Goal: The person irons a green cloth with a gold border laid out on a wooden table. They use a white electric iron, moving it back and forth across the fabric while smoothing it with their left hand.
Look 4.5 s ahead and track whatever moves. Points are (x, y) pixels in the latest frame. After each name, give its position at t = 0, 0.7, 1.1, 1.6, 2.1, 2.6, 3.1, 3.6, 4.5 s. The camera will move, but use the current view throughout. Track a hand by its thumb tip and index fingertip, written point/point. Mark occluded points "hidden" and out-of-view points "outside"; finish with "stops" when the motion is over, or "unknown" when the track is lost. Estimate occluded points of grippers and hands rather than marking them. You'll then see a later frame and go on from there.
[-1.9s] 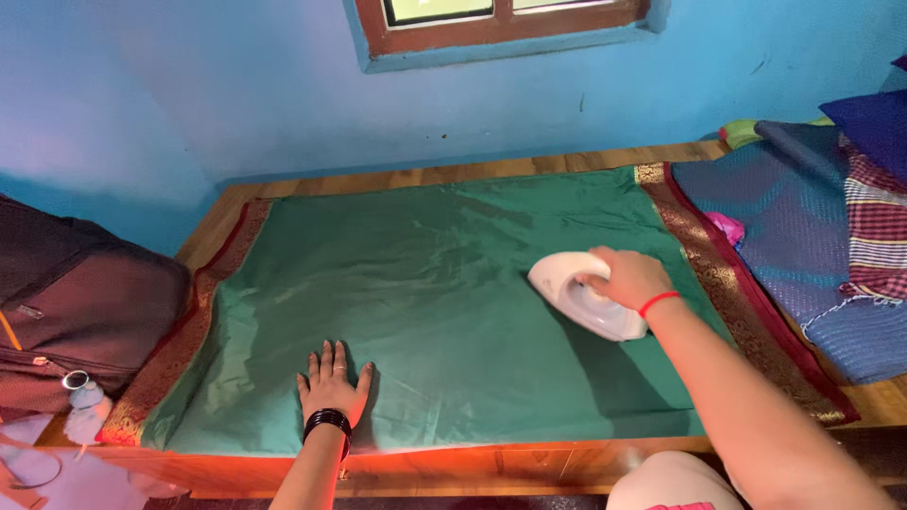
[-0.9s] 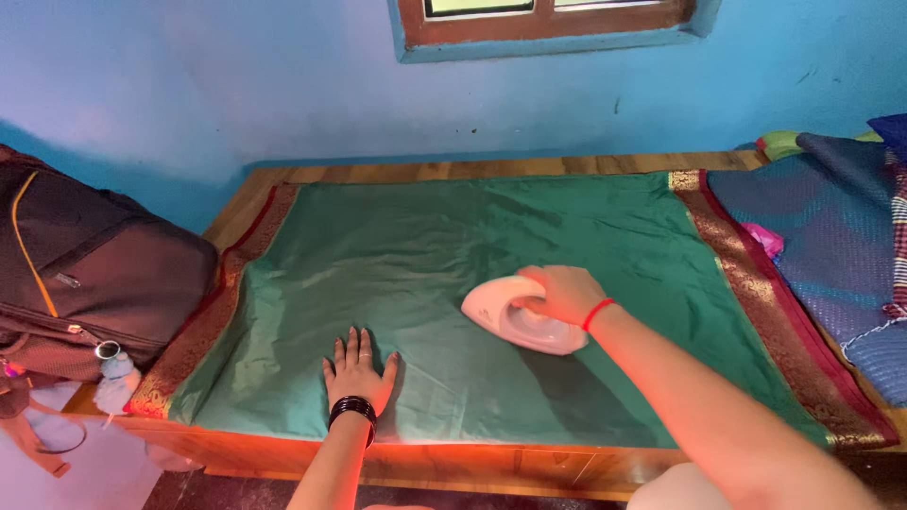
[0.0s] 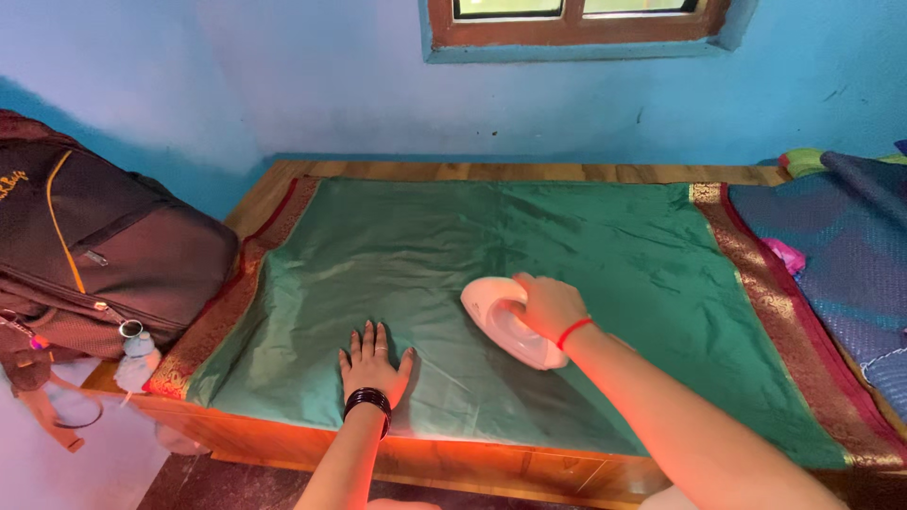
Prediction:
white electric iron: (513, 323) (476, 320) (502, 361) (466, 334) (479, 376) (462, 378) (436, 347) (449, 327) (480, 334)
left hand: (409, 351)/(376, 323) (408, 350)/(375, 323) (398, 350)/(377, 324) (391, 351)/(378, 324) (350, 351)/(339, 325) (346, 350)/(340, 327) (344, 351)/(338, 329) (341, 350)/(338, 331) (354, 350)/(338, 335)
right hand: (505, 303)/(519, 287) (466, 304)/(476, 283) (506, 354)/(492, 323) (457, 324)/(458, 297) (477, 374)/(466, 340) (455, 375)/(447, 344) (427, 336)/(428, 310) (440, 310)/(450, 292) (474, 323)/(474, 293)

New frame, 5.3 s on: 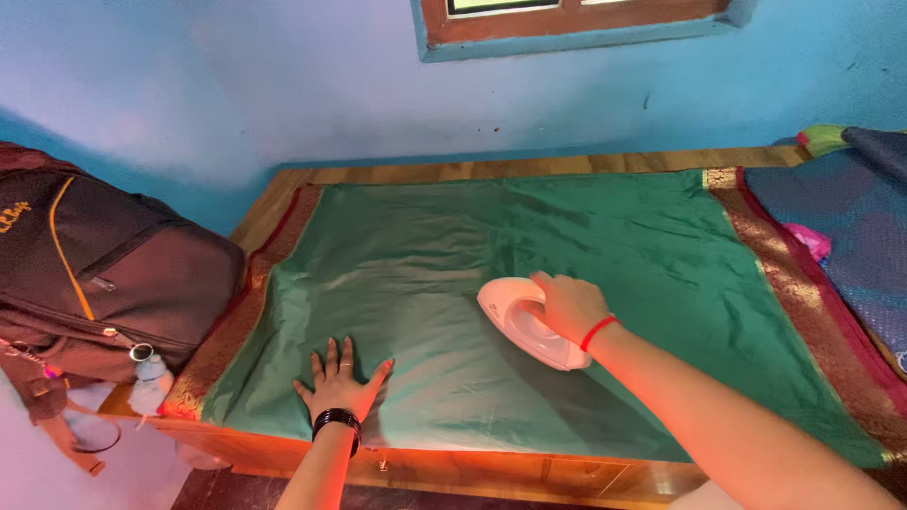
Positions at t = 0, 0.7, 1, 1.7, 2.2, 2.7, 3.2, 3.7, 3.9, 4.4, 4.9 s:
white electric iron: (533, 323) (564, 314) (601, 330) (623, 332) (665, 315) (702, 351) (700, 306) (738, 335) (744, 306) (768, 326) (749, 288)
left hand: (391, 365)/(346, 338) (390, 363)/(345, 337) (388, 363)/(346, 338) (518, 400)/(493, 348) (543, 460)/(545, 378) (545, 456)/(545, 378) (555, 457)/(544, 374) (546, 457)/(542, 369) (545, 456)/(543, 368) (547, 458)/(541, 369) (550, 462)/(544, 370)
right hand: (524, 305)/(536, 285) (554, 292)/(570, 278) (596, 309)/(612, 287) (615, 309)/(635, 287) (659, 291)/(683, 271) (698, 325)/(724, 303) (694, 282)/(724, 268) (737, 309)/(769, 296) (740, 278)/(778, 271) (762, 298)/(802, 288) (743, 262)/(782, 251)

